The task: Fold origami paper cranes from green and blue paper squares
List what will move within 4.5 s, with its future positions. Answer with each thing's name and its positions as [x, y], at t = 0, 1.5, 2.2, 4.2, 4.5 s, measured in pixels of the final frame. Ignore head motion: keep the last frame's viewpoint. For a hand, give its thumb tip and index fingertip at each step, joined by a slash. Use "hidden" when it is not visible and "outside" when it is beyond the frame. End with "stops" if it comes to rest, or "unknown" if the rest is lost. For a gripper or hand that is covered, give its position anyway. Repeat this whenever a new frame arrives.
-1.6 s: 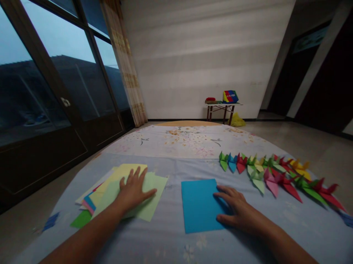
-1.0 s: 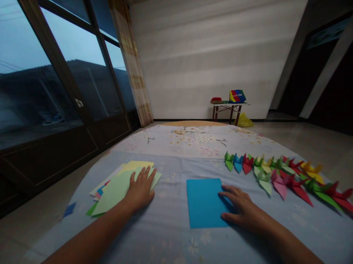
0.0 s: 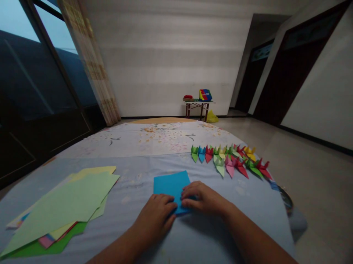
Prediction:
blue paper square: [172, 191] [171, 191] [178, 195] stops
left hand: [173, 217]/[179, 209] [172, 219]/[175, 214] [167, 204]/[169, 205] [154, 207]/[157, 203] unknown
right hand: [184, 204]/[182, 200] [186, 216]/[181, 196] [193, 198]/[195, 202] [194, 192]/[192, 177] [194, 192]/[192, 176]

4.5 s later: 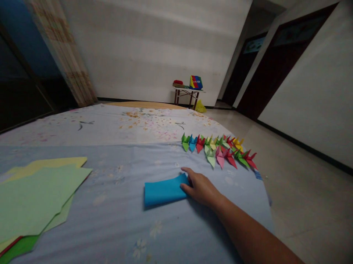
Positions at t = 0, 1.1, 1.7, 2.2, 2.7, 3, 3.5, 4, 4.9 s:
right hand: [183, 186]/[181, 168] [182, 186]/[180, 168] [183, 186]/[181, 168] [184, 187]/[181, 170] [184, 186]/[182, 170] [183, 186]/[182, 170] [185, 185]/[184, 172] [188, 188]/[184, 181] [189, 189]/[185, 182]

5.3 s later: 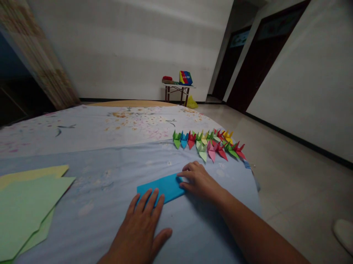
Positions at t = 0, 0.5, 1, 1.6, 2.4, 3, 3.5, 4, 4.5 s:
blue paper square: [162, 189] [160, 188] [160, 191] [158, 193] [159, 190] [160, 190] [159, 193] [159, 192] [170, 202]
left hand: [169, 229]/[165, 199] [175, 238]/[166, 200] [175, 237]/[166, 199] [164, 241]/[160, 205] [169, 242]/[160, 208] [167, 247]/[160, 209] [158, 216]/[160, 209] [152, 208]/[158, 208] [150, 208]/[157, 203]
right hand: [180, 186]/[175, 177] [167, 225]/[162, 200] [180, 195]/[181, 191] [169, 195]/[162, 189] [163, 205]/[157, 200] [178, 196]/[173, 188] [174, 204]/[170, 200] [171, 207]/[168, 205] [179, 202]/[174, 199]

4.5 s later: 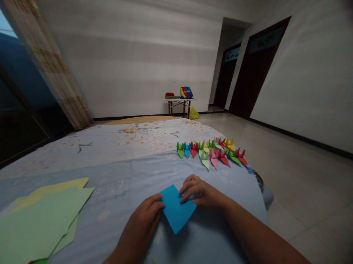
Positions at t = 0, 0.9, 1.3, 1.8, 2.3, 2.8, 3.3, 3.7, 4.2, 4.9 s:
blue paper square: [176, 208] [170, 199] [170, 199] [170, 199] [170, 199] [170, 200] [170, 200] [167, 198] [168, 198] [170, 200]
left hand: [159, 214]/[165, 209] [165, 208]/[159, 190] [169, 218]/[168, 205] [171, 223]/[166, 204] [166, 218]/[167, 202] [162, 214]/[167, 204] [163, 215]/[167, 206] [166, 214]/[168, 204] stops
right hand: [185, 207]/[181, 204] [179, 200]/[176, 188] [179, 199]/[176, 186] [178, 197]/[176, 187] [178, 196]/[176, 186] [178, 197]/[175, 187] [179, 196]/[176, 187] [173, 211]/[169, 210] [174, 218]/[168, 214] [183, 215]/[180, 214]

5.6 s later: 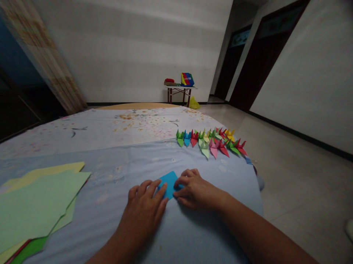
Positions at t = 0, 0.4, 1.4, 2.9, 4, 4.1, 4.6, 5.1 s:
blue paper square: [169, 184] [168, 186] [168, 186] [166, 192] [166, 193] [165, 192] [161, 190] [161, 189]
left hand: [164, 200]/[168, 187] [165, 218]/[166, 205] [161, 201]/[161, 197] [158, 203]/[165, 195] [161, 206]/[168, 201] [160, 206]/[168, 201] [160, 208]/[167, 202] [156, 210]/[172, 198]
right hand: [180, 201]/[176, 201] [181, 200]/[177, 199] [178, 188]/[174, 173] [171, 184]/[161, 183] [184, 189]/[179, 190] [183, 190]/[179, 190] [172, 186]/[176, 182] [172, 186]/[176, 181]

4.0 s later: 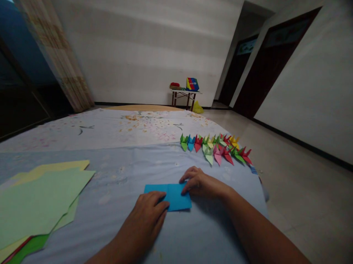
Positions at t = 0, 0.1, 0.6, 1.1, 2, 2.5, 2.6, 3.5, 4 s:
blue paper square: [168, 197] [168, 196] [164, 194] [164, 193] stops
left hand: [163, 212]/[171, 206] [163, 211]/[171, 207] [162, 213]/[169, 207] [158, 215]/[174, 203] [159, 216]/[174, 203] [164, 213]/[176, 199] [165, 214]/[178, 199] [165, 214]/[178, 200] [159, 218]/[175, 203]
right hand: [187, 195]/[182, 196] [187, 196]/[182, 195] [174, 190]/[179, 187] [175, 190]/[179, 186] [174, 190]/[178, 185] [177, 190]/[180, 178] [177, 190]/[180, 177] [188, 182]/[189, 172] [176, 195]/[180, 175]

